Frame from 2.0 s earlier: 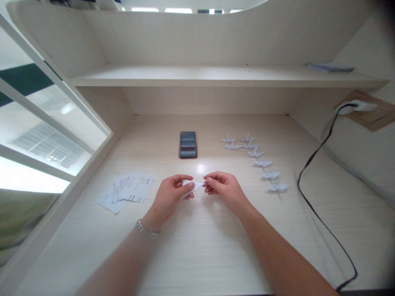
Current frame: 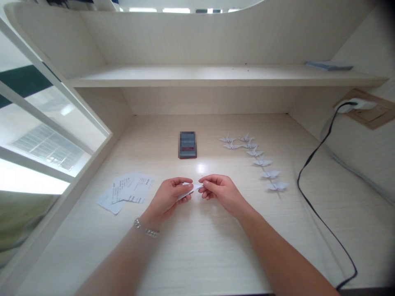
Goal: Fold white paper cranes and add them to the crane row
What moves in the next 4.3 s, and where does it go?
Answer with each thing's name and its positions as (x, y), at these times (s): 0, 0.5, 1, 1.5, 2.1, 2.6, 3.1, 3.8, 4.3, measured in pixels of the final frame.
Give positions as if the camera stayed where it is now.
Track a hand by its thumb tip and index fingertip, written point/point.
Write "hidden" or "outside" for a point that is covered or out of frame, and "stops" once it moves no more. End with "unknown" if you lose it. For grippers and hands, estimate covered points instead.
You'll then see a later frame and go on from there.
folded white paper: (193, 188) (194, 188) (195, 187) (193, 184) (196, 188) (196, 190) (194, 192) (193, 195) (195, 197)
left hand: (195, 186)/(194, 183) (195, 187)/(195, 183) (195, 188)/(195, 181) (192, 185)/(191, 177) (195, 187)/(195, 180) (197, 190)/(196, 183) (199, 192)/(199, 184) (197, 186)/(198, 193) (198, 188)/(198, 193)
right hand: (203, 182)/(200, 182) (202, 185)/(200, 183) (204, 186)/(200, 181) (211, 183)/(207, 177) (205, 188)/(206, 196) (202, 190)/(204, 198) (200, 190)/(200, 195) stops

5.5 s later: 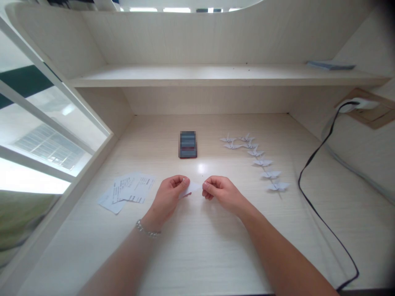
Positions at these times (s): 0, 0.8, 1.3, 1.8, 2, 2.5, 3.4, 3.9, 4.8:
folded white paper: (193, 187) (193, 189) (197, 194) (199, 198) (195, 193) (198, 196) (205, 196) (205, 192) (198, 185)
left hand: (190, 180)/(190, 186) (191, 182)/(191, 188) (197, 186)/(197, 191) (200, 188)/(199, 195) (193, 183)/(192, 189) (198, 187)/(197, 192) (197, 193)/(200, 196) (198, 188)/(199, 189) (195, 183)/(196, 185)
right hand: (204, 185)/(205, 192) (204, 187)/(206, 192) (201, 190)/(201, 193) (203, 195)/(204, 198) (207, 196)/(207, 198) (205, 194)/(204, 197) (207, 180)/(208, 184) (210, 178)/(210, 183) (210, 176)/(210, 182)

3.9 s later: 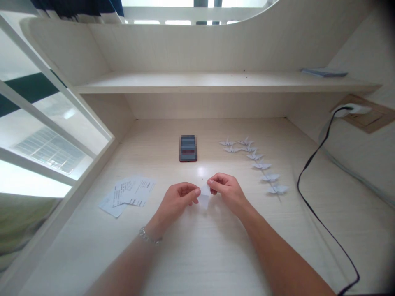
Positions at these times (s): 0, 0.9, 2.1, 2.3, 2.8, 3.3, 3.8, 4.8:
folded white paper: (205, 195) (198, 188) (202, 181) (198, 184) stops
left hand: (198, 191)/(199, 193) (195, 186)/(196, 188) (199, 190)/(196, 193) (199, 190)/(198, 186) (195, 188)/(196, 185) (196, 189)/(195, 186) (197, 187)/(197, 182) (198, 189)/(196, 177)
right hand: (210, 182)/(210, 186) (209, 180)/(210, 185) (206, 180)/(204, 183) (203, 185)/(200, 188) (206, 188)/(202, 188) (207, 190)/(201, 188) (201, 189)/(198, 190) (204, 191)/(197, 182)

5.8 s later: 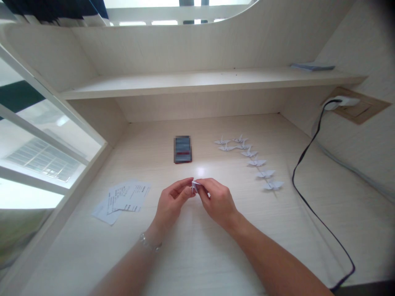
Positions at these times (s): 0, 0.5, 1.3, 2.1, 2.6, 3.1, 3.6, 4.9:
folded white paper: (194, 187) (195, 187) (198, 193) (200, 194) (197, 194) (195, 185) (194, 186) (198, 195)
left hand: (192, 189)/(194, 180) (193, 194)/(194, 180) (191, 189)/(194, 185) (193, 194)/(191, 186) (191, 193)/(188, 185) (195, 198)/(190, 179) (188, 189)/(190, 180) (191, 191)/(191, 186)
right hand: (201, 188)/(194, 184) (202, 189)/(196, 187) (202, 191)/(194, 181) (198, 193)/(197, 181) (196, 192)/(194, 182) (201, 184)/(201, 177) (197, 186)/(199, 180) (202, 192)/(197, 183)

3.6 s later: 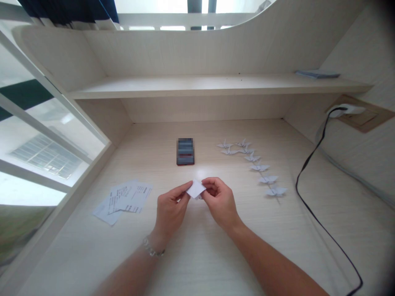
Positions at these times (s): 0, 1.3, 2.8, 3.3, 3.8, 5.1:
folded white paper: (196, 189) (201, 198) (195, 189) stops
right hand: (200, 189)/(202, 184) (205, 195)/(200, 187) (206, 183)/(203, 179) (201, 189)/(200, 181) stops

